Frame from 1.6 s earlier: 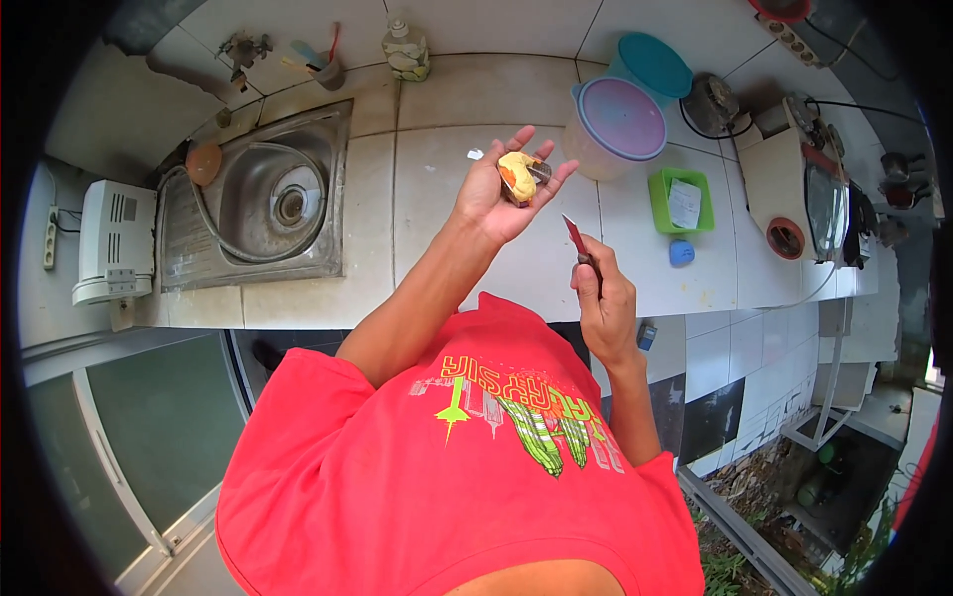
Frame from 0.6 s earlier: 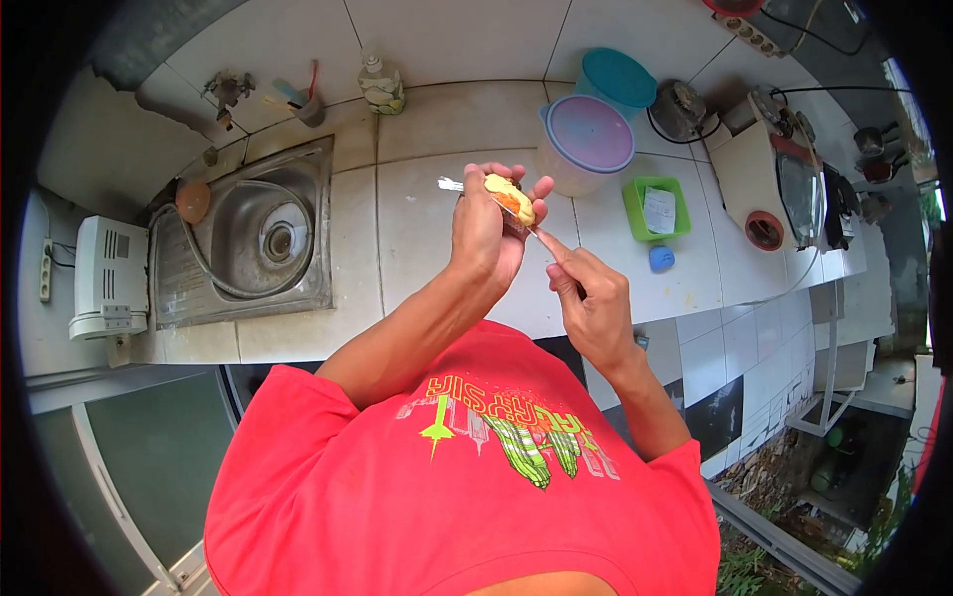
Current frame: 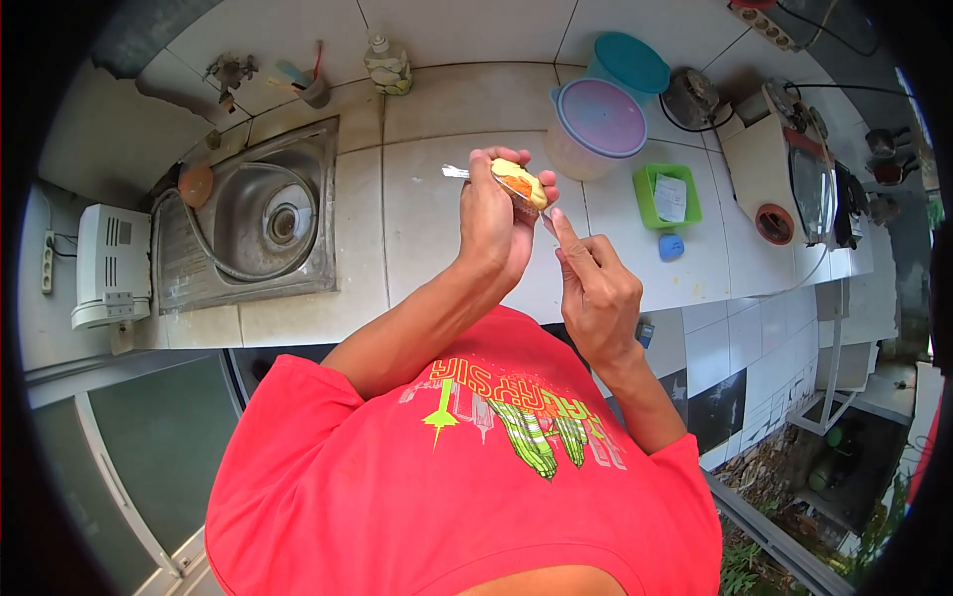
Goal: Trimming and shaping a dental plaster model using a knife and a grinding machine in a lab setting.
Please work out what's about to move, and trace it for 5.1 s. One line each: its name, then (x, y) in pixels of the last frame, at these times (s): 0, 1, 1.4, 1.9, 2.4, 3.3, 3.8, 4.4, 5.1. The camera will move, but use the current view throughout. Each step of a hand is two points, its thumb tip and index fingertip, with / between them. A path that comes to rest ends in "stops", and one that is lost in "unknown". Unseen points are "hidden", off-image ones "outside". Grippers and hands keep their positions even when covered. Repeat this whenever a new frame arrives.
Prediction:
small knife with brown wooden handle: (557, 232) (573, 235) (559, 239) (563, 263) (551, 249) (537, 244) (598, 246) (603, 197) (612, 195)
yellow dental plaster model: (520, 179) (547, 195) (540, 207) (544, 229) (536, 223) (528, 215) (518, 203) (551, 203) (556, 198)
metal dental impression tray with orange mold: (515, 195) (530, 204) (518, 214) (521, 236) (524, 237) (509, 220) (492, 220) (519, 220) (552, 181)
left hand: (481, 150)/(514, 157) (511, 177)/(540, 146) (510, 172)/(538, 163) (535, 164)/(546, 187) (519, 180)/(530, 193) (486, 165)/(525, 199) (463, 161)/(520, 150) (460, 218)/(547, 100) (507, 183)/(533, 159)
right hand: (560, 252)/(557, 211) (577, 244)/(582, 235) (571, 251)/(576, 240) (588, 279)/(588, 269) (556, 262)/(561, 251) (556, 258)/(553, 243) (582, 253)/(574, 238) (565, 203)/(563, 176) (557, 217)/(572, 175)

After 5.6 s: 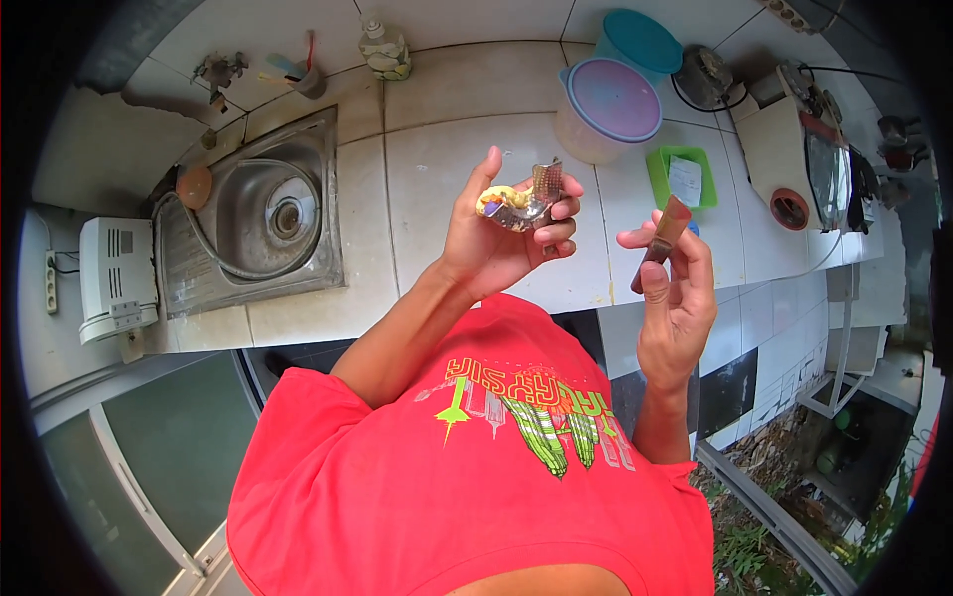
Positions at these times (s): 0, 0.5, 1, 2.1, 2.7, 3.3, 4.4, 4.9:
small knife with brown wooden handle: (660, 246) (697, 241) (659, 224) (767, 316) (670, 256) (613, 232) (754, 256) (595, 189)
yellow dental plaster model: (506, 197) (509, 189) (505, 183) (503, 169) (500, 172) (506, 172) (494, 162) (504, 168)
metal dental impression tray with orange mold: (524, 212) (526, 209) (520, 203) (519, 191) (512, 195) (493, 191) (514, 191) (493, 191)
left hand: (494, 144)/(569, 182) (462, 143)/(555, 189) (491, 152)/(542, 182) (478, 136)/(542, 172) (479, 128)/(549, 169) (470, 124)/(566, 183) (414, 105)/(542, 189) (424, 99)/(552, 189)
right hand: (652, 261)/(654, 227) (686, 254)/(707, 214) (639, 242)/(677, 205) (767, 367)/(797, 287) (631, 268)/(654, 208) (583, 241)/(614, 213) (718, 275)/(733, 201) (569, 221)/(587, 176)

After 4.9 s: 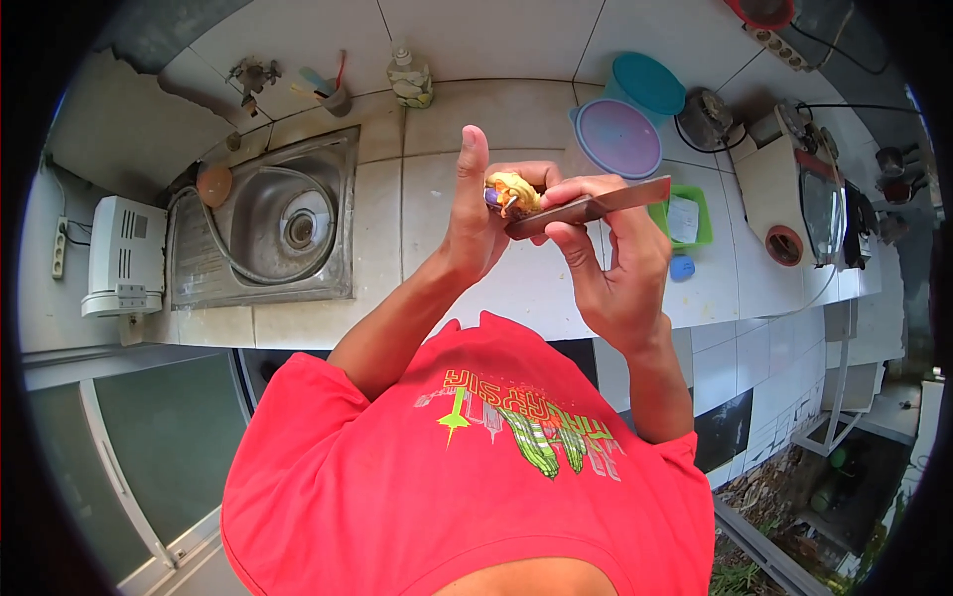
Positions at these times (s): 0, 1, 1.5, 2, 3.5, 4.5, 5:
small knife with brown wooden handle: (590, 209) (718, 223) (598, 198) (760, 232) (622, 247) (594, 217) (557, 227)
metal dental impression tray with orange mold: (503, 210) (524, 220) (508, 208) (534, 213) (520, 199) (513, 199) (514, 189)
left hand: (451, 124)/(554, 213) (444, 121)/(553, 209) (457, 124)/(569, 213) (467, 121)/(565, 204) (479, 127)/(571, 192) (504, 148)/(528, 139) (497, 149)/(510, 138)
right hand: (567, 235)/(583, 197) (671, 223)/(700, 175) (600, 229)/(627, 177) (743, 255)/(783, 191) (597, 256)/(611, 230) (578, 225)/(580, 199) (561, 239)/(555, 211)

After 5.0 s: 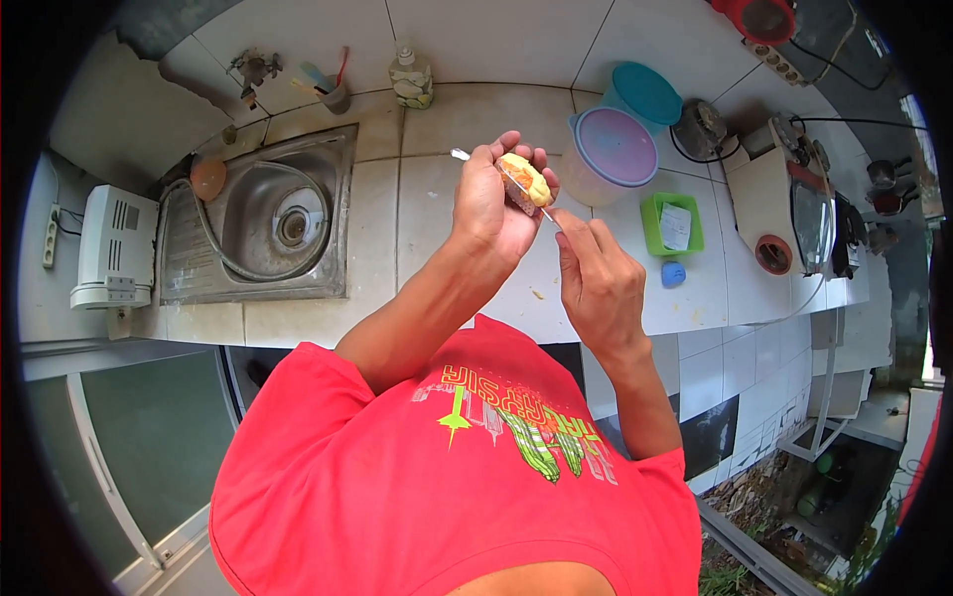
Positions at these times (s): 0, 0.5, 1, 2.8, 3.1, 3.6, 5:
small knife with brown wooden handle: (558, 228) (576, 224) (580, 219) (563, 258) (577, 261) (591, 259) (598, 244)
yellow dental plaster model: (526, 177) (541, 170) (552, 172) (553, 223) (561, 221) (579, 225) (513, 172)
metal dental impression tray with orange mold: (515, 191) (534, 188) (545, 189) (527, 226) (536, 229) (550, 227) (534, 184)
left hand: (499, 150)/(512, 140) (503, 142)/(515, 141) (511, 143)/(523, 141) (535, 161)/(563, 180) (543, 162)/(568, 189) (535, 154)/(587, 198) (497, 147)/(524, 121)
right hand: (561, 240)/(557, 213) (565, 236)/(562, 206) (583, 224)/(582, 203) (600, 282)/(580, 241) (579, 285)/(571, 244) (610, 300)/(600, 257) (569, 264)/(577, 214)

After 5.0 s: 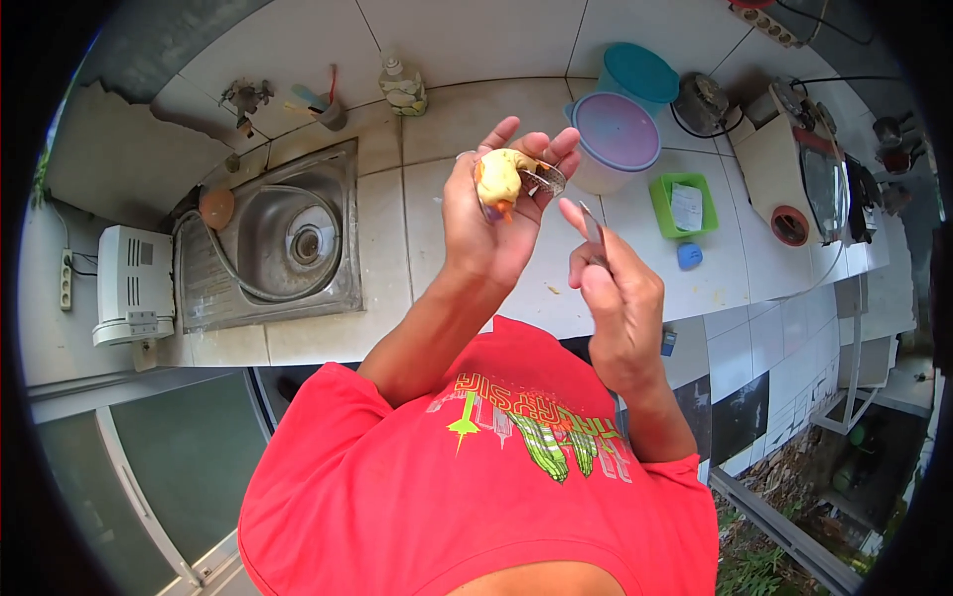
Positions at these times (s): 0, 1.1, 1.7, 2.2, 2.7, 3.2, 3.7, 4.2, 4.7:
small knife with brown wooden handle: (596, 240) (570, 231) (621, 255) (609, 249) (596, 242) (592, 254) (594, 263) (584, 268) (585, 270)
yellow dental plaster model: (502, 174) (491, 209) (519, 203) (533, 204) (558, 222) (566, 229) (567, 239) (560, 244) (559, 243)
metal dental impression tray with orange mold: (524, 185) (533, 207) (509, 214) (522, 219) (538, 226) (552, 241) (553, 252) (543, 252) (551, 220)
left hand: (482, 152)/(505, 121) (493, 151)/(536, 130) (493, 156)/(528, 139) (473, 158)/(545, 149) (508, 161)/(583, 164) (533, 167)/(597, 183) (550, 196)/(600, 190) (531, 183)/(603, 208) (535, 207)/(581, 205)
right hand: (566, 265)/(571, 210) (594, 275)/(585, 230) (612, 272)/(610, 238) (581, 271)/(577, 231) (551, 271)/(577, 221) (552, 275)/(574, 234) (547, 280)/(573, 249) (547, 285)/(564, 245) (544, 278)/(563, 239)

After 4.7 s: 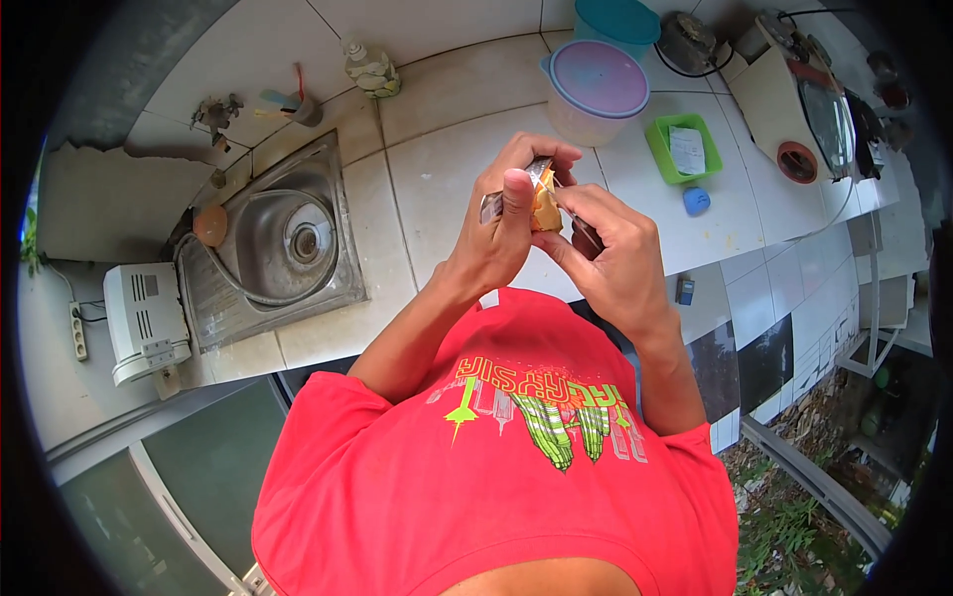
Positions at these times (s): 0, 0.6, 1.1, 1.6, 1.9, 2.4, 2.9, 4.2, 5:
small knife with brown wooden handle: (581, 228) (592, 225) (583, 229) (578, 229) (587, 227) (600, 212) (634, 229) (637, 254) (592, 258)
yellow dental plaster model: (546, 203) (551, 203) (554, 207) (550, 198) (561, 198) (566, 191) (609, 196) (626, 204) (508, 239)
metal dental impression tray with orange mold: (535, 179) (533, 179) (537, 208) (536, 174) (541, 175) (543, 194) (518, 185) (522, 223) hidden
left hand: (510, 167)/(568, 158) (484, 165)/(570, 158) (518, 157)/(600, 158) (509, 163)/(578, 166) (507, 168)/(579, 168) (519, 136)/(593, 154) (471, 119)/(564, 136) (532, 171)/(535, 149) (485, 230)/(492, 204)
right hand: (538, 242)/(553, 197) (543, 244)/(561, 195) (547, 251)/(558, 203) (537, 232)/(555, 188) (542, 235)/(560, 192) (565, 219)/(564, 193) (633, 191)/(583, 182) (656, 193)/(590, 188) (537, 254)/(542, 226)

